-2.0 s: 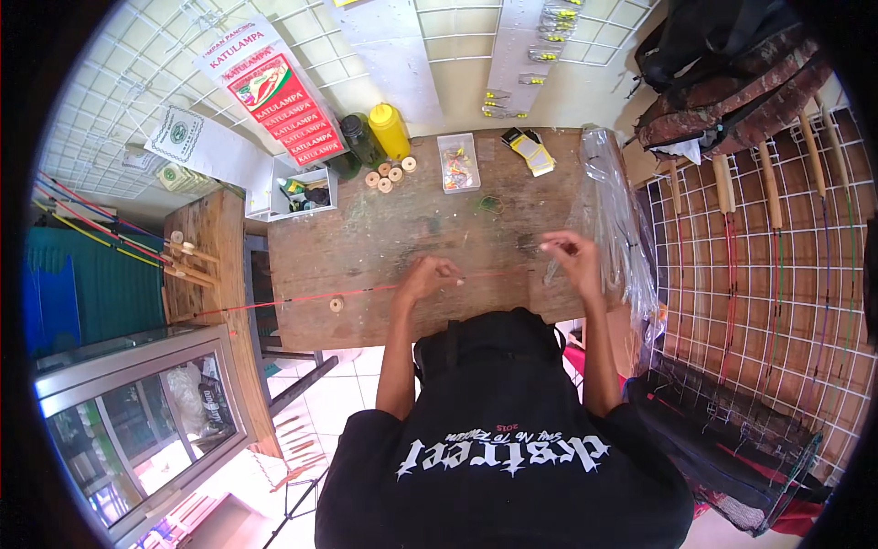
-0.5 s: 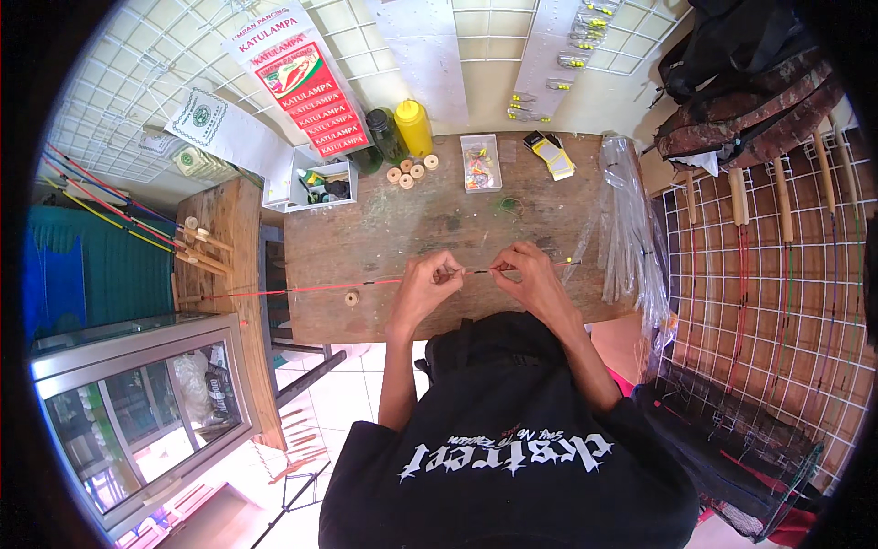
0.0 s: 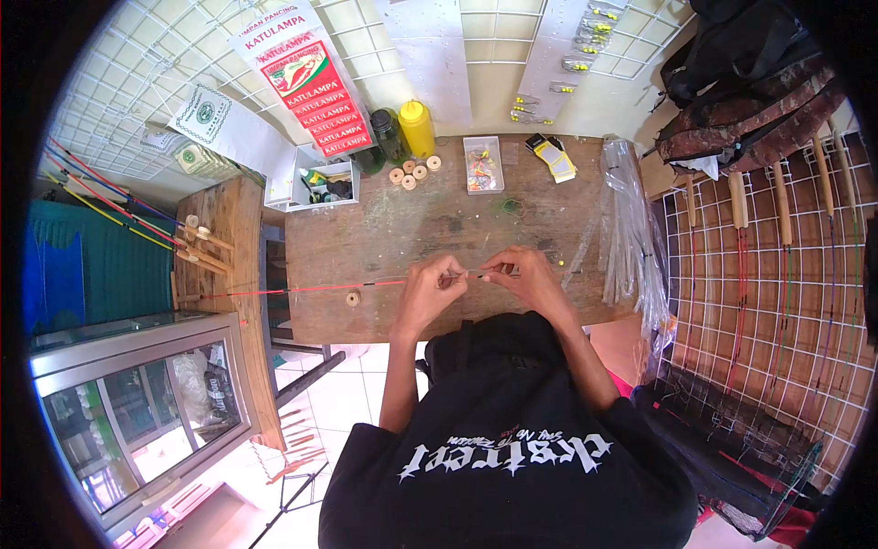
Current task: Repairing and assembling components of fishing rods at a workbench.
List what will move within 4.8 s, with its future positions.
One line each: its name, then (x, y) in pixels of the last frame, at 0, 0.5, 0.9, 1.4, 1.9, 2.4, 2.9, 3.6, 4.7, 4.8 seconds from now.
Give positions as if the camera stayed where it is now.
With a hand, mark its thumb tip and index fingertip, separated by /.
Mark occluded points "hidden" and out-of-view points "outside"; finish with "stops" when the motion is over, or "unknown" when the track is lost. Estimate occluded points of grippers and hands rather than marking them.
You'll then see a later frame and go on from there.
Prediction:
left hand: (462, 279)/(454, 277) (468, 292)/(460, 291) (468, 294)/(461, 293) (467, 292)/(460, 291) (467, 288)/(460, 287) (466, 286)/(460, 285) (484, 291)/(480, 279) (488, 282)/(485, 277) (483, 278)/(480, 275) (482, 278)/(479, 274)
right hand: (489, 277)/(490, 266) (487, 296)/(480, 291) (484, 296)/(480, 293) (482, 293)/(482, 290) (483, 307)/(486, 294) (483, 296)/(484, 286) (493, 283)/(498, 279) (500, 276)/(498, 270) (492, 278)/(491, 268) (491, 279)/(489, 269)

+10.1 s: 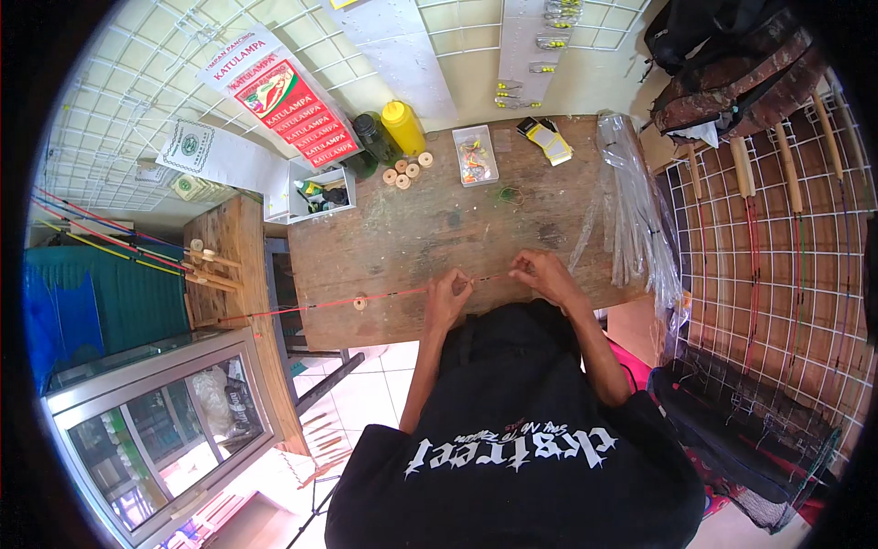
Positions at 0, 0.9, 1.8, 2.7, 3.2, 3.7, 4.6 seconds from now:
red fishing rod with wooden handle: (391, 294) (391, 283) (390, 277) (392, 272) (395, 244) (379, 202) (328, 112)
left hand: (472, 282)/(464, 283) (464, 273)/(458, 269) (409, 263)/(406, 265) (403, 261)/(398, 261) (390, 251)/(385, 247) (343, 233)/(338, 226) (308, 143)/(296, 127)
right hand: (515, 273)/(522, 268) (573, 247)/(572, 244) (567, 238)/(566, 235) (532, 232)/(523, 229) (561, 172)/(551, 167) (623, 87)/(613, 79) (645, 105)/(632, 56)

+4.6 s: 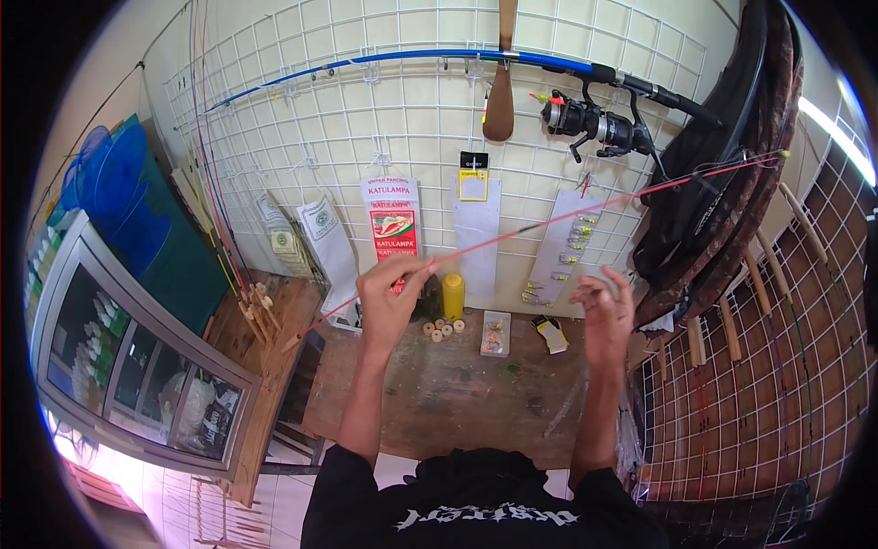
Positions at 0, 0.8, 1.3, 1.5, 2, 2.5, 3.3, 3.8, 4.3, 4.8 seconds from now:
red fishing rod with wooden handle: (446, 258) (450, 127) (454, 154) (478, 161) (479, 164) (478, 156) (407, 163) (444, 163) (460, 158) (446, 171)
left hand: (428, 269)/(426, 257) (457, 144)/(456, 140) (447, 166)/(441, 147) (449, 222)/(435, 195) (445, 325)/(444, 316) (437, 343)/(441, 346) (441, 350)/(442, 350) (449, 362)/(450, 365) (449, 380)/(449, 385) (449, 392)/(448, 397)
right hand: (603, 293)/(602, 266) (416, 312)/(416, 285) (453, 301)/(449, 294) (461, 291)/(458, 286) (463, 288)/(460, 283) (468, 300)/(460, 285) (438, 345)/(431, 333) (446, 345)/(441, 336) (450, 349)/(448, 342) (457, 359)/(455, 354)

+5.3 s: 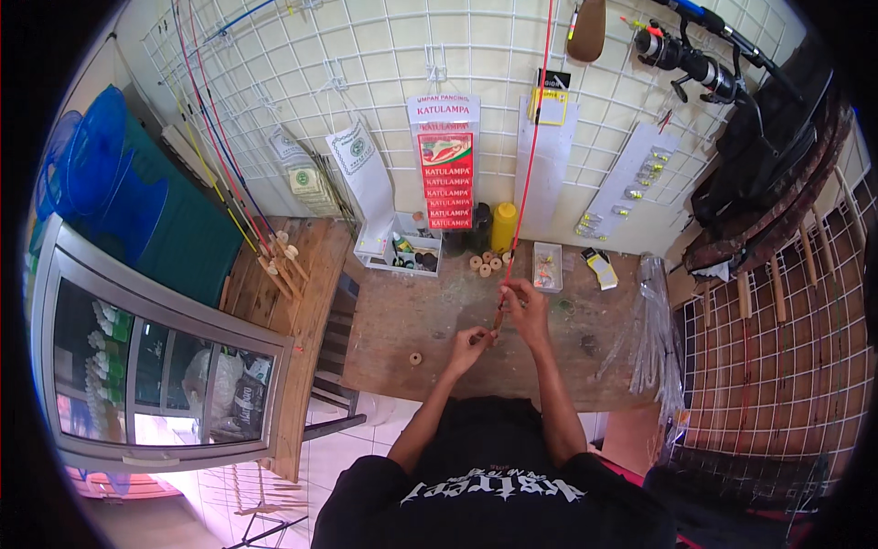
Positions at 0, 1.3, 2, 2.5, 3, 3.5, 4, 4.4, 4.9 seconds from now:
small wooden line spool: (414, 358) (414, 358) (418, 352) (436, 331) (415, 298) (451, 343) (469, 332) (463, 315) (463, 327)
left hand: (494, 333)/(493, 336) (482, 344)/(479, 338) (425, 362)/(419, 349) (438, 344)/(437, 322) (418, 309)/(413, 294) (449, 353)/(454, 332) (466, 343)/(467, 327) (461, 328)/(463, 316) (456, 337)/(462, 325)
right hand: (505, 289)/(504, 283) (497, 334)/(503, 333) (496, 338)/(507, 325) (454, 326)/(448, 313) (466, 346)/(459, 341) (479, 333)/(476, 328) (485, 341)/(482, 331) (479, 353)/(477, 343) (484, 346)/(482, 333)

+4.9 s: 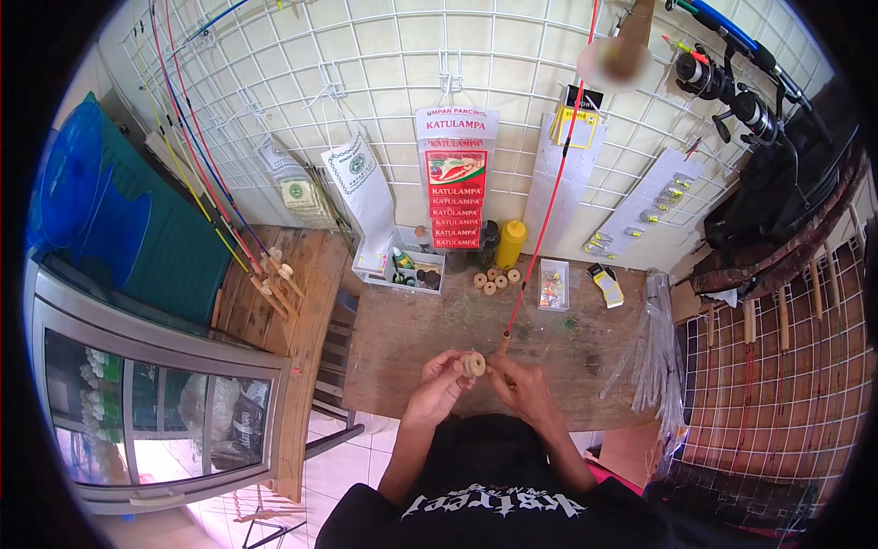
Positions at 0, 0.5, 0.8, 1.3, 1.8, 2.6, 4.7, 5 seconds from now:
red fishing rod with wooden handle: (568, 135) (568, 135) (568, 135) (568, 135) (568, 135) (547, 149) (561, 143) (573, 142)
small wooden line spool: (473, 364) (481, 378) (475, 352) (480, 366) (475, 343) (499, 354) (488, 349) (492, 348)
left hand: (463, 369)/(469, 355) (470, 374)/(479, 362) (465, 355)/(469, 344) (467, 365)/(478, 353) (469, 348)/(468, 340) (496, 359)/(496, 345) (497, 356)/(493, 336) (499, 354)/(495, 335)
right hand: (492, 376)/(490, 362) (495, 369)/(496, 361) (485, 381)/(483, 372) (500, 366)/(496, 355) (495, 368)/(489, 358) (505, 358)/(512, 334) (505, 361)/(514, 338) (564, 338)/(574, 325)

